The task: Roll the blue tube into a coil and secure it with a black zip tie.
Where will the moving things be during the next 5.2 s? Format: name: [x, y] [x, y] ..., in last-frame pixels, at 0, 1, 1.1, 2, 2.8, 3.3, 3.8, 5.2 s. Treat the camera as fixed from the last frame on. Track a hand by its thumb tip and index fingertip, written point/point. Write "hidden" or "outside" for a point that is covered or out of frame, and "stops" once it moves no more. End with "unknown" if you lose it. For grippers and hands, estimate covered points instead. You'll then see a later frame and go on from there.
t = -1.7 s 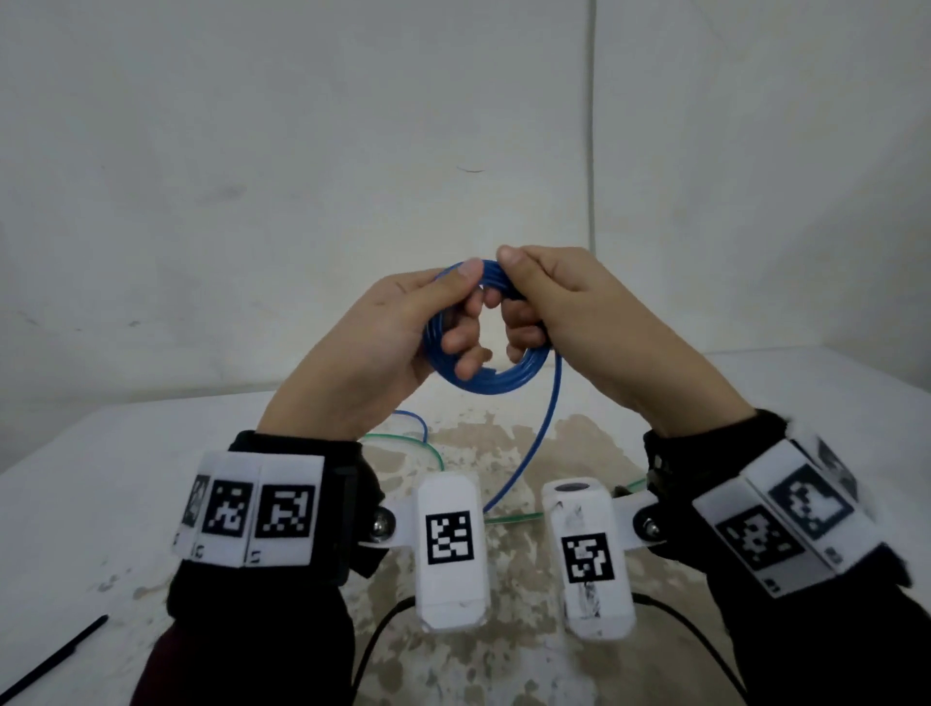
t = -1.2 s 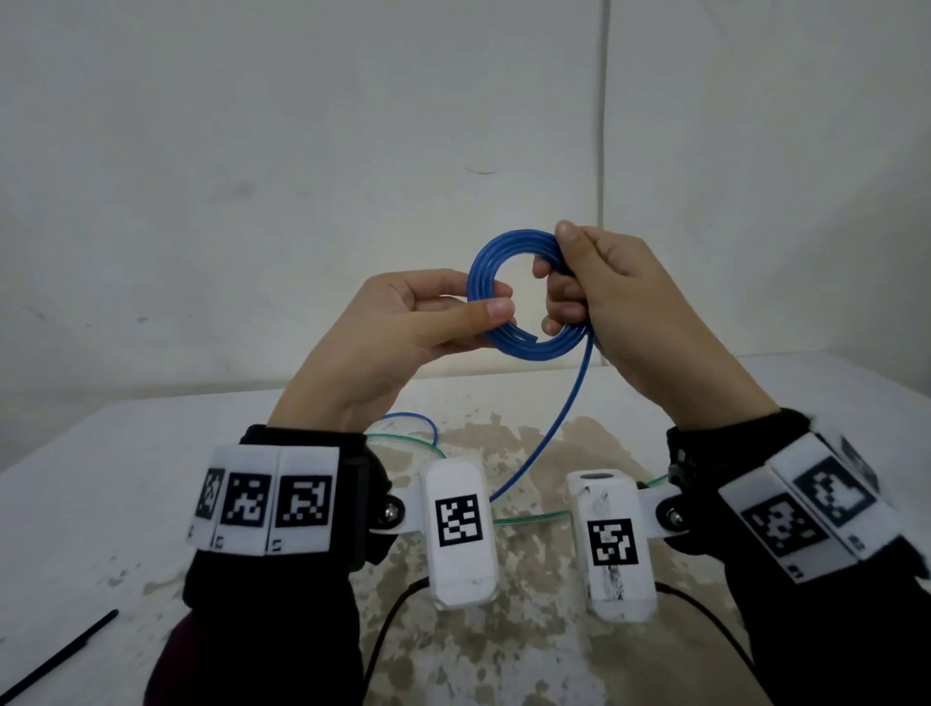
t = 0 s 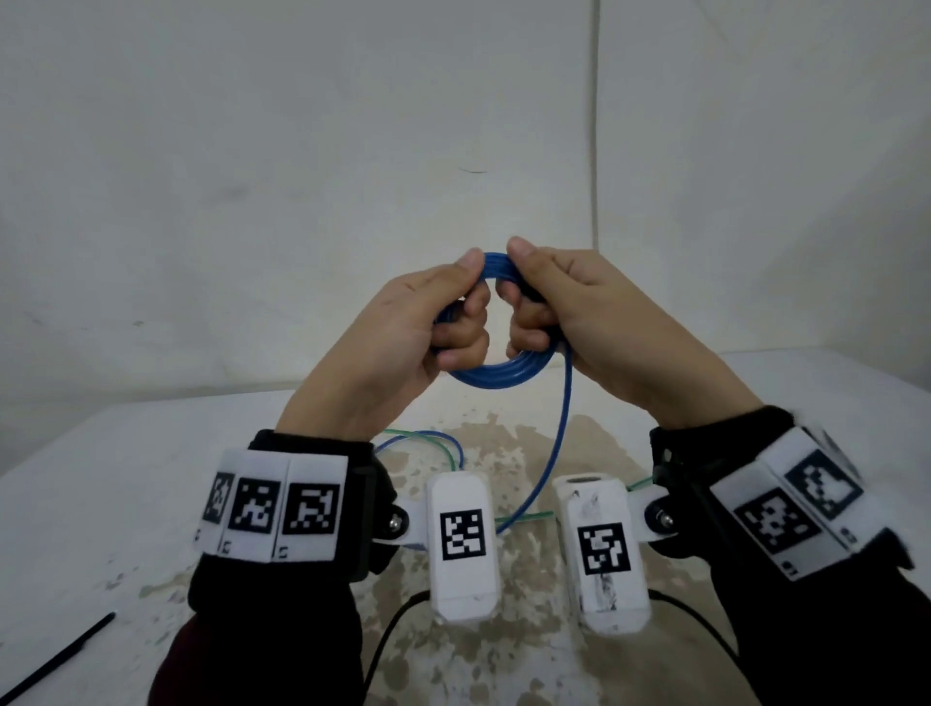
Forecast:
blue tube: [496, 320] [461, 305] [444, 284] [486, 309] [465, 311] [489, 325] [479, 335] [479, 325]
left hand: [478, 252]/[468, 316] [442, 230]/[434, 291] [412, 214]/[417, 277] [464, 242]/[455, 303] [453, 248]/[444, 306] [478, 263]/[476, 334] [467, 258]/[469, 322] [464, 241]/[439, 304]
right hand: [509, 239]/[508, 298] [496, 243]/[465, 297] [495, 247]/[447, 298] [511, 237]/[499, 293] [498, 247]/[470, 306] [503, 246]/[498, 309] [495, 255]/[475, 324] [499, 235]/[481, 305]

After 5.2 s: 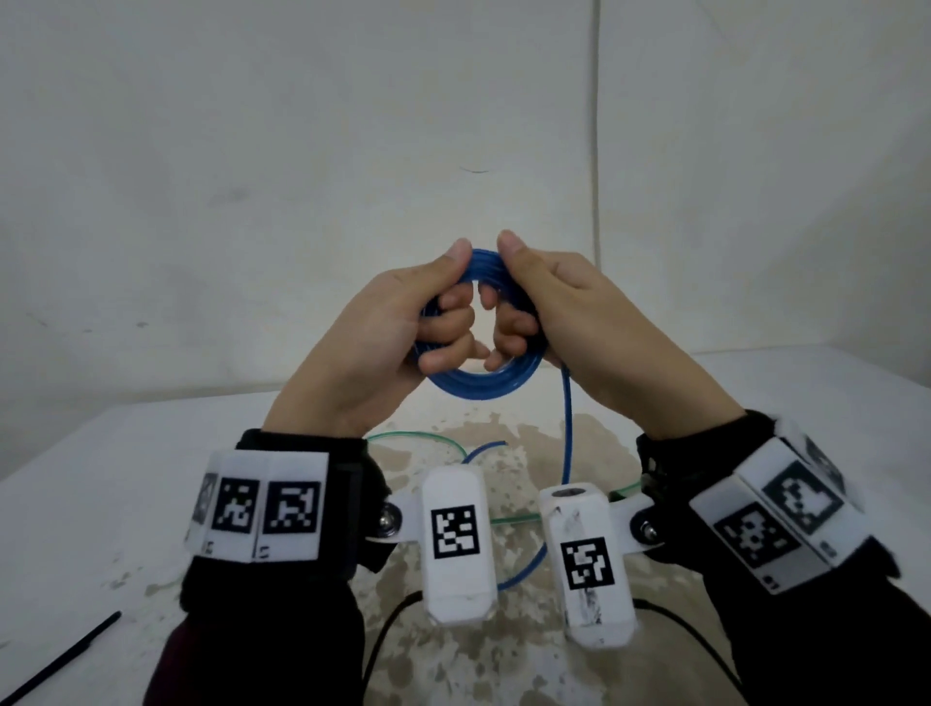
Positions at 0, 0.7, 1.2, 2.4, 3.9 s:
blue tube: [482, 325] [502, 308] [504, 304] [504, 327] [496, 334]
left hand: [466, 242]/[442, 304] [464, 226]/[464, 297] [463, 229]/[466, 303] [483, 242]/[457, 313] [485, 261]/[489, 310]
right hand: [501, 235]/[483, 305] [519, 212]/[518, 283] [526, 227]/[525, 289] [520, 235]/[511, 294] [512, 254]/[494, 311]

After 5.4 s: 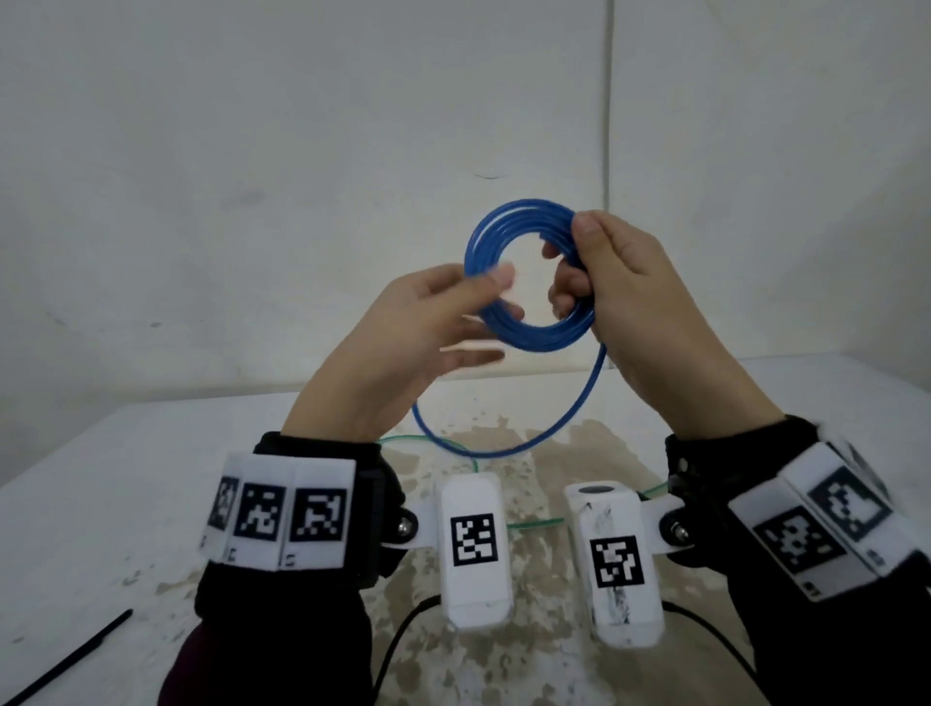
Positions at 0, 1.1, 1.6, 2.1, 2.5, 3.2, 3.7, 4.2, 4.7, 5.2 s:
blue tube: [531, 275] [532, 261] [528, 291] [495, 298] [499, 356] [497, 342] [486, 304] [506, 316] [506, 312] [485, 352]
left hand: [508, 268]/[525, 295] [483, 239]/[536, 267] [499, 268]/[524, 286] [462, 219]/[473, 292] [493, 273]/[493, 350] [505, 257]/[470, 323] [451, 232]/[453, 295] [462, 241]/[466, 306] [472, 232]/[479, 305] [493, 278]/[482, 330]
right hand: [581, 210]/[546, 255] [583, 215]/[546, 250] [563, 234]/[536, 275] [532, 245]/[491, 291] [505, 280]/[513, 336] [536, 264]/[498, 308] [523, 256]/[497, 298] [536, 245]/[496, 288] [532, 245]/[505, 298] [504, 275]/[491, 331]

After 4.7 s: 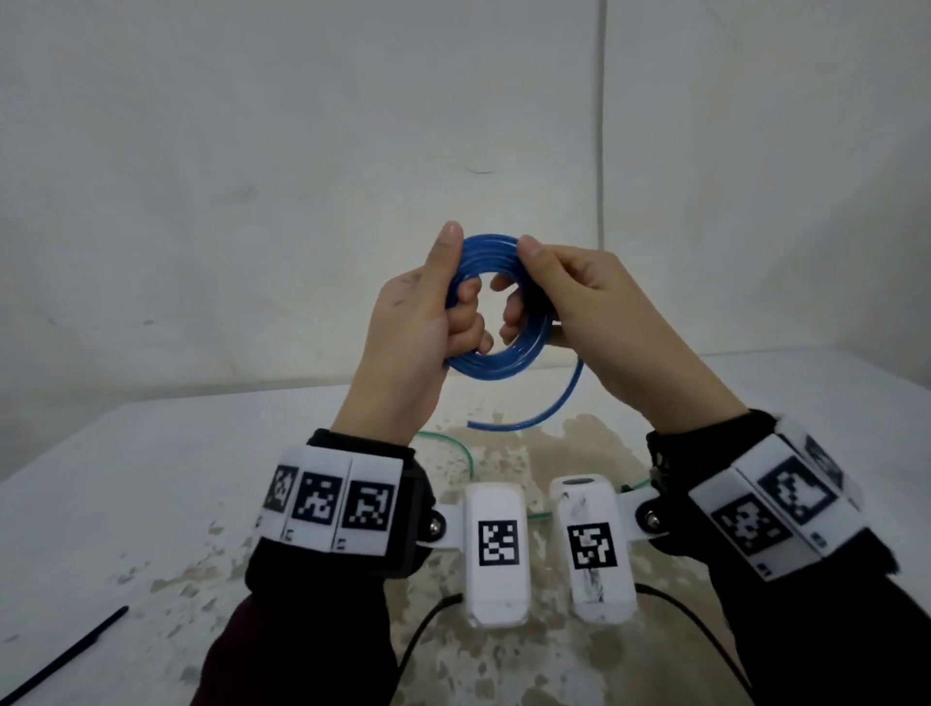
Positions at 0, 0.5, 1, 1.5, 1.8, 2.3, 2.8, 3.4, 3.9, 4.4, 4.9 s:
blue tube: [496, 307] [476, 347] [393, 319] [422, 331] [470, 288] [478, 366] [462, 288] [470, 248] [497, 354] [491, 348] [441, 393]
left hand: [461, 227]/[469, 300] [483, 273]/[472, 325] [384, 230]/[369, 291] [424, 236]/[407, 300] [423, 214]/[439, 279] [489, 293]/[468, 352] [411, 204]/[410, 279] [399, 204]/[428, 271] [490, 267]/[477, 331] [483, 269]/[464, 327] [353, 301]/[392, 367]
right hand: [522, 240]/[496, 293] [495, 270]/[482, 326] [530, 244]/[491, 273] [513, 263]/[481, 304] [503, 247]/[469, 289] [479, 323]/[484, 345] [514, 259]/[461, 271] [530, 241]/[500, 271] [511, 270]/[506, 326] [508, 262]/[492, 329] [443, 307]/[449, 366]

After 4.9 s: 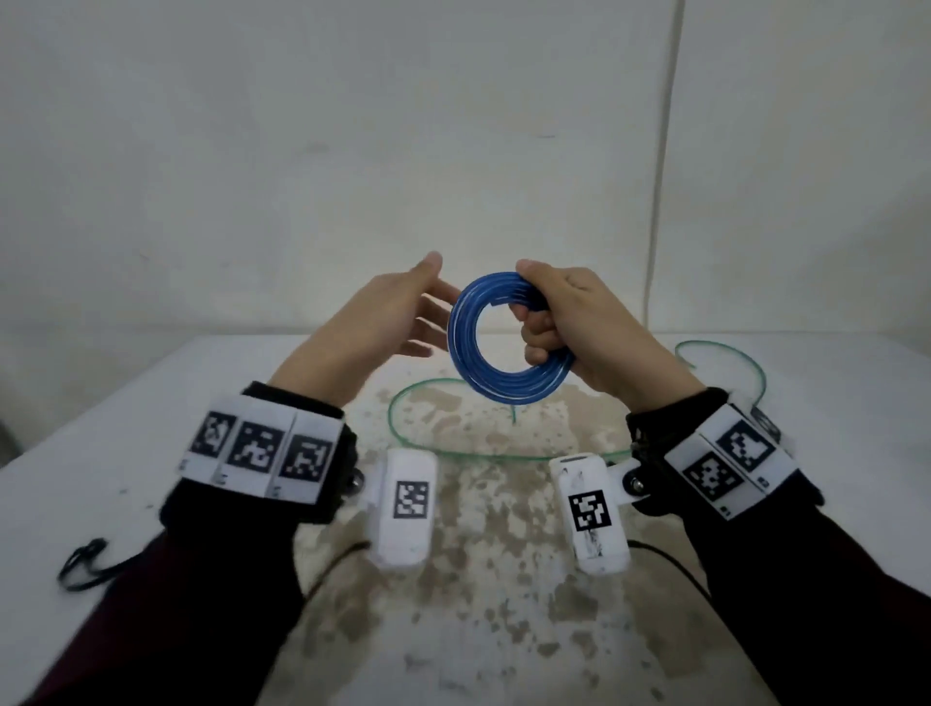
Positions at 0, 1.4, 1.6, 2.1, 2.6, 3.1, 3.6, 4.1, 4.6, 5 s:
blue tube: [511, 338] [222, 512] [241, 467] [492, 341] [517, 324] [523, 316] [504, 314] [482, 315] [489, 318] [489, 320]
black zip tie: [90, 571] [119, 536] [130, 438] [386, 280] [513, 302] [529, 298] [495, 288] [481, 275] [490, 270] [496, 271]
left hand: [441, 253]/[468, 313] [127, 530]/[134, 526] [167, 426]/[177, 432] [398, 275]/[385, 263] [496, 253]/[498, 279] [510, 241]/[522, 268] [481, 236]/[510, 250] [465, 240]/[492, 258] [484, 230]/[512, 229] [483, 238]/[513, 231]
right hand: [517, 264]/[521, 315] [196, 425]/[212, 481] [225, 381]/[236, 435] [473, 251]/[494, 310] [512, 244]/[525, 303] [529, 230]/[537, 282] [516, 277]/[492, 222] [501, 224]/[497, 287] [500, 238]/[511, 291] [501, 239]/[518, 291]

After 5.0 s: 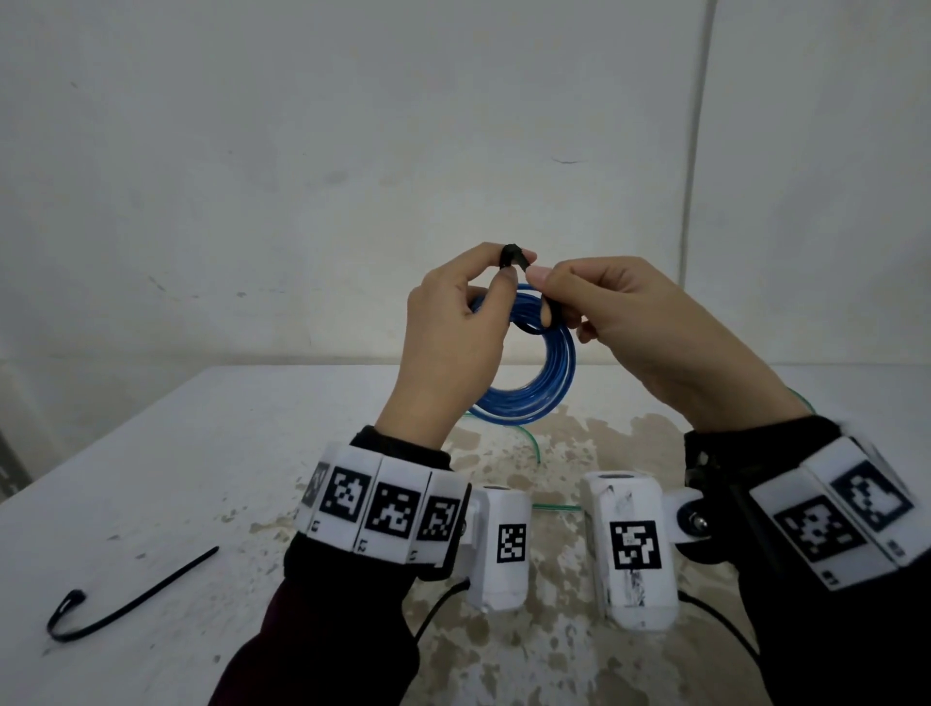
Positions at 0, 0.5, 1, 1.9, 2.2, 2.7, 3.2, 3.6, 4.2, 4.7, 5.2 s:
blue tube: [514, 355] [523, 356] [528, 360] [527, 365] [527, 363] [515, 382] [569, 395] [551, 378] stops
black zip tie: [535, 303] [543, 304] [549, 307] [551, 312] [550, 307] [558, 316] [606, 304] [585, 284] [578, 276] [580, 263] [583, 268]
left hand: [507, 265]/[540, 258] [512, 268]/[545, 256] [525, 265]/[555, 264] [525, 273]/[548, 283] [526, 265]/[556, 281] [540, 290]/[570, 305] [587, 293]/[599, 336] [570, 274]/[573, 314] [563, 276]/[559, 325] [584, 262]/[565, 323] [584, 277]/[597, 329]
right hand: [528, 266]/[548, 324] [537, 266]/[550, 321] [542, 273]/[552, 324] [538, 279]/[555, 329] [540, 263]/[557, 323] [547, 258]/[537, 279] [612, 227]/[626, 247] [576, 267]/[596, 267] [560, 281]/[579, 289] [561, 265]/[584, 278] [565, 265]/[587, 283]

